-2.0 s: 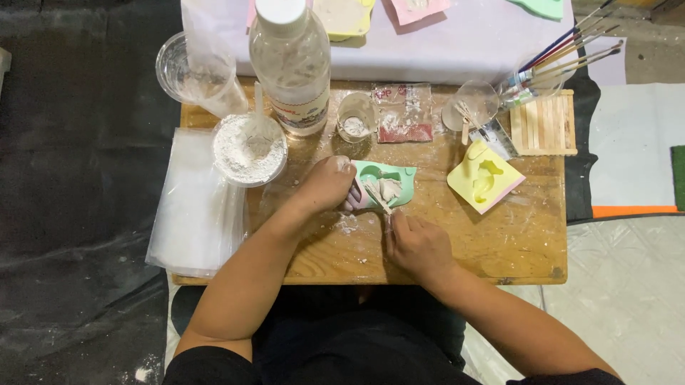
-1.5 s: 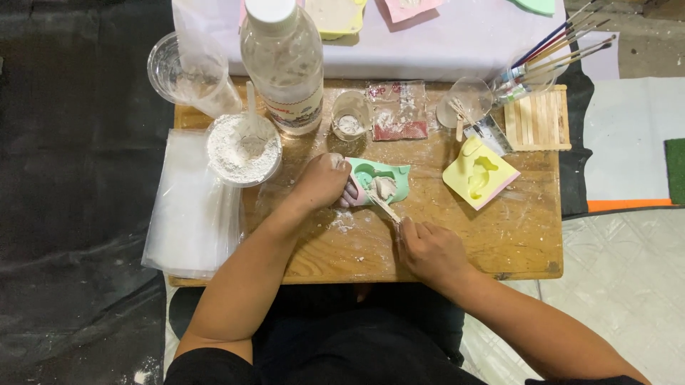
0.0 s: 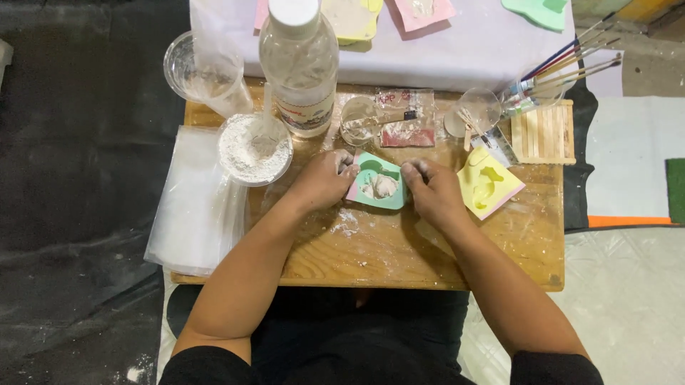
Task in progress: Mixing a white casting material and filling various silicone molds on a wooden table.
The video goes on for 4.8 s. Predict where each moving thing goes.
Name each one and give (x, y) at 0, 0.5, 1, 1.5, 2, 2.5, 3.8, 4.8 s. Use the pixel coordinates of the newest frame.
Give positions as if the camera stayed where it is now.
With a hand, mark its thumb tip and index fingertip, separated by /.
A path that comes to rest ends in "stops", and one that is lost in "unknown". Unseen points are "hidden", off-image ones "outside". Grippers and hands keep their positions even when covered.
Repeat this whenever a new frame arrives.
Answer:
left hand: (355, 169)/(353, 171) (354, 164)/(349, 159) (357, 172)/(358, 167) (358, 181)/(358, 181) (354, 177)/(359, 174) (355, 183)/(355, 188) (352, 177)/(351, 187) (353, 178)/(353, 184)
right hand: (405, 169)/(403, 168) (406, 166)/(403, 172) (406, 172)/(406, 166) (403, 166)/(401, 162) (401, 172)/(399, 165) (404, 178)/(400, 172) (403, 185)/(401, 161) (397, 188)/(399, 205)

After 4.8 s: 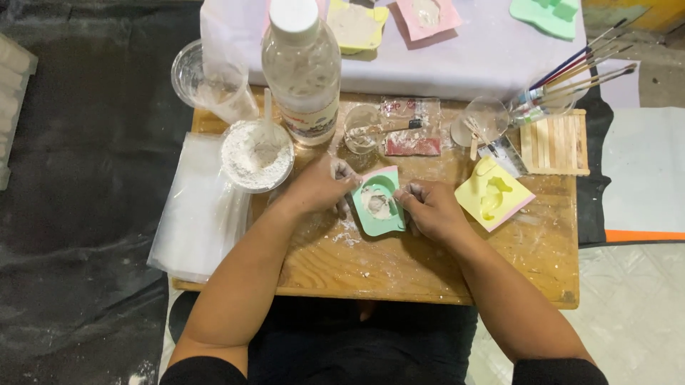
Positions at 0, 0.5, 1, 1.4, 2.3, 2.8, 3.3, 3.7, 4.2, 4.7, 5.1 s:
green and pink silicone mold: (379, 200) (385, 197) (380, 190) (381, 186) (384, 187) (375, 195) (378, 186) (384, 188) (382, 182) (389, 183) (384, 186)
left hand: (355, 184)/(355, 189) (361, 186)/(357, 196) (366, 192)/(359, 200) (361, 181)/(362, 178) (359, 182)/(358, 173) (355, 176)/(351, 177) (357, 185)/(350, 186) (359, 185)/(359, 178) (358, 182)/(360, 171) (364, 181)/(356, 194) (365, 180)/(355, 197)
right hand: (401, 194)/(403, 212) (408, 185)/(410, 200) (404, 169)/(407, 170) (410, 183)/(414, 197) (411, 185)/(425, 197) (413, 187)/(419, 191) (405, 185)/(414, 192) (411, 182)/(418, 190) (408, 180)/(418, 187) (416, 180)/(424, 191) (414, 183)/(424, 195)

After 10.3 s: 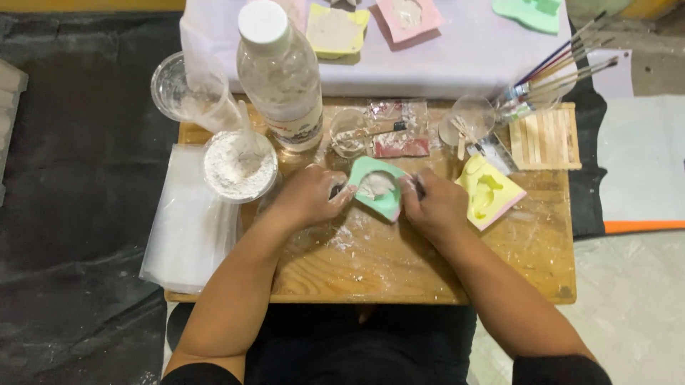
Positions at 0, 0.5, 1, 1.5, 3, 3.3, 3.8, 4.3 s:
right hand: (407, 182)/(416, 188) (407, 178)/(419, 187) (411, 178)/(421, 191) (410, 179)/(418, 190) (403, 184)/(415, 188) (405, 183)/(416, 196) (407, 179)/(418, 195) (405, 179)/(416, 202)

